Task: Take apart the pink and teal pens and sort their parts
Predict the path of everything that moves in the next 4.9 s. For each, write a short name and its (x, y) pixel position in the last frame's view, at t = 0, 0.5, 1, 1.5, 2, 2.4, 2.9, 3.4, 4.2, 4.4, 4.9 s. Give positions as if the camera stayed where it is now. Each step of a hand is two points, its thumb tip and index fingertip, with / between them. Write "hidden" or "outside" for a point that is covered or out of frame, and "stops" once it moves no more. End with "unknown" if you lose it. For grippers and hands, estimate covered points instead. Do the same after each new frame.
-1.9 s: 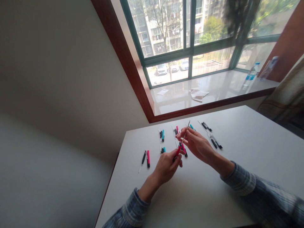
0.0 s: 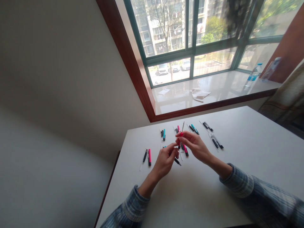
pink pen barrel: (180, 135) (183, 132) (181, 135) (179, 139) (180, 139) (181, 140) stops
thin pen refill: (183, 127) (185, 124) (182, 127) (171, 135) (172, 135) (173, 136) hidden hidden hidden hidden hidden
black pen grip section: (177, 161) (174, 146) (172, 144) (161, 126) (161, 130) (165, 132) (171, 135) stops
left hand: (179, 148)/(182, 145) (172, 144)/(171, 140) (174, 147)/(173, 138) (161, 127)/(159, 123) (163, 132)/(159, 128) (166, 134)/(163, 130) (174, 138)/(172, 135) (175, 138)/(174, 136) (175, 138)/(174, 133) stops
right hand: (181, 138)/(177, 137) (183, 135)/(178, 134) (180, 139)/(176, 138) (179, 141)/(174, 142) (180, 141)/(175, 140) (179, 142)/(175, 140) (179, 142)/(177, 140) (178, 142)/(177, 142) (179, 140)/(178, 146) (178, 144)/(178, 142) (178, 143)/(177, 141)

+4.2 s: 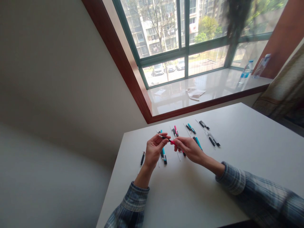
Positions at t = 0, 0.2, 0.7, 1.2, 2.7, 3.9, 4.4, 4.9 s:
pink pen barrel: (174, 143) (175, 143) (176, 143) (176, 143) (175, 143) (170, 146) (166, 144) (167, 148)
black pen grip section: (165, 137) (164, 137) (164, 137) (163, 137) (162, 137) (160, 137) (157, 136) (163, 137)
left hand: (170, 139)/(168, 134) (169, 139)/(168, 135) (168, 139)/(168, 134) (168, 138)/(167, 133) (166, 137)/(164, 131) (163, 138)/(163, 135) (157, 133)/(159, 130) (164, 136)/(167, 134)
right hand: (174, 141)/(173, 147) (172, 145)/(173, 143) (173, 144)/(172, 142) (173, 144)/(173, 144) (172, 145)/(173, 144) (172, 146)/(175, 163) (169, 162)/(164, 142) (168, 168)/(166, 162)

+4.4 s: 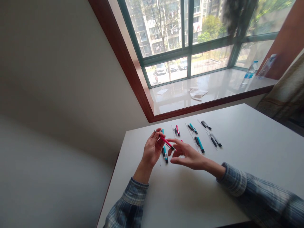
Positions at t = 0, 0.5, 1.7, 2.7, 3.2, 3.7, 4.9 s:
pink pen barrel: (168, 143) (169, 147) (138, 138) (135, 135) (143, 133) stops
black pen grip section: (159, 135) (165, 137) (138, 132) hidden hidden hidden (142, 143)
left hand: (159, 132)/(160, 129) (166, 136)/(168, 133) (140, 138)/(138, 135) (135, 136)/(138, 132) (138, 141)/(144, 138) (143, 139)/(145, 138) (145, 144)/(143, 147)
right hand: (171, 161)/(166, 142) (169, 167)/(168, 161) (173, 159)/(168, 160) (175, 160)/(169, 164) stops

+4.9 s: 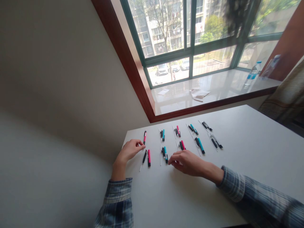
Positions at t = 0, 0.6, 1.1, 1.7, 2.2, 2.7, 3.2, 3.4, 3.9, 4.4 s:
black pen grip section: (144, 157) (144, 157) (144, 157) (143, 154) (171, 148) (169, 151) (169, 152) (170, 153) (172, 148) (177, 142)
small silver pen tip: hidden hidden hidden hidden hidden hidden hidden (143, 150) (164, 152) (167, 142)
left hand: (145, 146)/(143, 149) (140, 154)/(138, 158) (143, 156)/(143, 155) (145, 156)/(143, 157) (156, 147)/(155, 144) (142, 152)/(144, 151) (144, 153)/(144, 154) (143, 151)/(144, 150) (164, 154)/(164, 152) (168, 143)/(167, 141)
right hand: (173, 164)/(168, 167) (171, 166)/(166, 170) (171, 168)/(165, 172) (169, 169)/(165, 170) (173, 145)/(172, 146) (170, 148)/(169, 149) (169, 148)/(169, 149) (171, 147)/(168, 148) (172, 147)/(166, 146) (174, 145)/(174, 142)

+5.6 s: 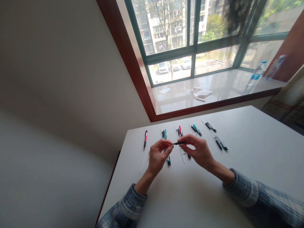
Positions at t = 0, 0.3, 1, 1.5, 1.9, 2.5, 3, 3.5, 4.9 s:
thin pen refill: (142, 165) (142, 165) (142, 165) (142, 165) (142, 165) (142, 165) (142, 165) (142, 165) (177, 147)
left hand: (175, 146)/(173, 145) (175, 146)/(174, 145) (175, 147)/(174, 146) (175, 147)/(174, 146) (174, 146)/(174, 146) (176, 147)/(175, 143) (175, 146)/(175, 145) (144, 149)/(143, 153) (164, 152)/(163, 154)
right hand: (181, 145)/(179, 142) (181, 145)/(179, 142) (179, 146)/(177, 145) (179, 145)/(179, 146) (179, 145)/(179, 145) (180, 144)/(181, 150) (178, 147)/(182, 155) (180, 151)/(176, 152) (176, 151)/(177, 156)

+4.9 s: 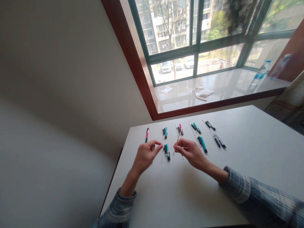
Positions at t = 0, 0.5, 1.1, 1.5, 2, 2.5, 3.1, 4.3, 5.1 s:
tiny pen spring: hidden hidden hidden (146, 152) (144, 137) (162, 138) (165, 138) (168, 142) (168, 140)
left hand: (163, 147)/(162, 149) (151, 149)/(149, 150) (148, 148)/(147, 150) (145, 151)/(144, 153) (145, 136)/(144, 138) (162, 134)/(161, 136) (165, 137)/(165, 138) (169, 142)/(167, 138) (155, 141)/(152, 142)
right hand: (174, 147)/(175, 151) (174, 147)/(175, 151) (173, 149)/(175, 153) (173, 151)/(174, 154) (174, 149)/(174, 151) (178, 141)/(174, 143) (179, 142)/(175, 143) (176, 146)/(174, 148) (175, 147)/(172, 150)

